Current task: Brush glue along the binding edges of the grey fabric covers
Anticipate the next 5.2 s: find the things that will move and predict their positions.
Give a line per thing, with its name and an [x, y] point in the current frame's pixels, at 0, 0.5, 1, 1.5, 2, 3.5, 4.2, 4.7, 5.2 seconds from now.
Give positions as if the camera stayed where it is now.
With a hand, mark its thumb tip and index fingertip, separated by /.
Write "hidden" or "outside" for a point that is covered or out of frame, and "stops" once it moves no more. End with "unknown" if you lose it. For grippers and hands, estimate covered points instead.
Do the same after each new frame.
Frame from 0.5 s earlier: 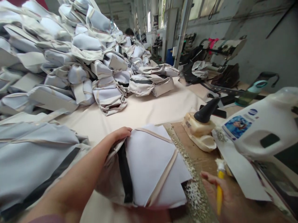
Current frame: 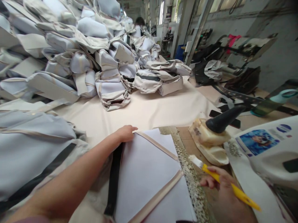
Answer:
yellow-handled glue brush: [223, 181] [184, 137] [183, 136] [186, 143] [190, 151] [203, 177] [203, 191] [208, 219] outside
left hand: [134, 139]/[141, 133] [173, 164]/[177, 158] [172, 166]/[173, 156] [172, 166]/[171, 153] [173, 166]/[171, 152] [175, 200]/[180, 187] outside/[164, 210] [175, 219]/[178, 192] [174, 217]/[178, 191]
right hand: [220, 173]/[209, 171] [177, 132]/[177, 138] [177, 134]/[178, 140] [180, 142]/[181, 148] [183, 146]/[185, 154] [191, 167]/[194, 178] [195, 184]/[198, 195] [197, 205]/[201, 221] [197, 214]/outside

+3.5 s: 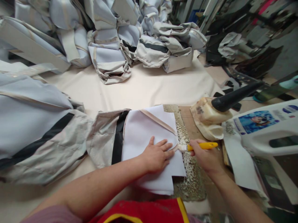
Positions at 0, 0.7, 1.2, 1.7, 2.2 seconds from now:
yellow-handled glue brush: [198, 146] [196, 156] [197, 175] [197, 182] [211, 177]
left hand: [170, 163]/[175, 154] [153, 193]/[160, 169] [168, 175]/[173, 157] stops
right hand: [188, 138]/[189, 147] [190, 151]/[191, 159] [189, 166]/[190, 176] [188, 172]/[188, 182] [199, 166]/[200, 180]

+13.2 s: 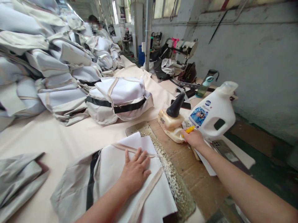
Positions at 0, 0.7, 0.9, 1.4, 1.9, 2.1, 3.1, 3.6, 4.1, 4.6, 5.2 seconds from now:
yellow-handled glue brush: [189, 131] [200, 147] [206, 143] [202, 143] [159, 133] [155, 131] [161, 138] [170, 153] [170, 157] [170, 160] [186, 189]
left hand: [151, 170]/[151, 158] [150, 170]/[151, 159] [150, 170]/[151, 159] [150, 172]/[151, 159] [149, 164]/[147, 152] [149, 163]/[147, 152] [148, 163]/[147, 152] [149, 165]/[149, 153] [160, 219]/[159, 192] stops
right hand: [184, 130]/[183, 134] [191, 147]/[190, 147] [195, 141]/[195, 145] [194, 140]/[194, 142] [153, 130]/[154, 137] [152, 128]/[153, 136] [155, 135]/[156, 142] [162, 151]/[166, 160] [163, 154]/[166, 162] [164, 158]/[168, 168] [177, 191]/[182, 204]

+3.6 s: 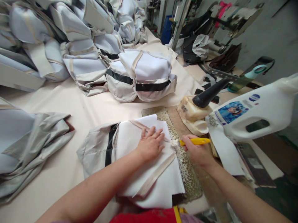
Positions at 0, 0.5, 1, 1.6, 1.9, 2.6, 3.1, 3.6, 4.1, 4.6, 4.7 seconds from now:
yellow-handled glue brush: [191, 142] [190, 146] [189, 148] [202, 178] [207, 205] [261, 203] [290, 204] [188, 138] [182, 134] [182, 135] [186, 142]
grey cover with white lining: [130, 159] [130, 159] [130, 159] [130, 159] [130, 159] [134, 164] [132, 186] [132, 167] stops
left hand: [164, 147]/[164, 136] [170, 194]/[171, 172] [170, 194]/[170, 172] [170, 194]/[170, 172] [171, 196]/[171, 173] [127, 201]/[140, 186] [144, 121]/[141, 123] [165, 156]/[165, 140] stops
right hand: [182, 137]/[184, 146] [183, 141]/[183, 149] [183, 145]/[184, 155] [192, 177]/[194, 189] [197, 198]/[202, 214] [243, 192]/[232, 181] [278, 188]/[256, 181] [182, 133]/[182, 142] [177, 131]/[180, 140] [176, 133]/[179, 141] [180, 141]/[184, 150]

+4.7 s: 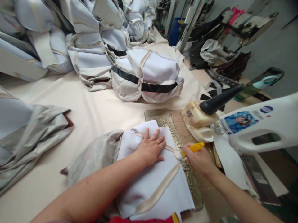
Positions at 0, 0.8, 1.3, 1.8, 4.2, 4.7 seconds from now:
yellow-handled glue brush: [190, 149] [193, 155] [198, 164] outside [173, 95] [159, 77]
grey cover with white lining: [131, 170] [131, 170] [131, 170] [131, 170] hidden outside
left hand: [166, 160]/[168, 143] [181, 199]/[179, 177] [179, 198]/[179, 177] [178, 197]/[178, 178] unknown
right hand: [184, 147]/[188, 157] [188, 151]/[188, 160] [192, 159]/[193, 169] [210, 222]/outside [161, 103]/[167, 95] [160, 80]/[154, 78]

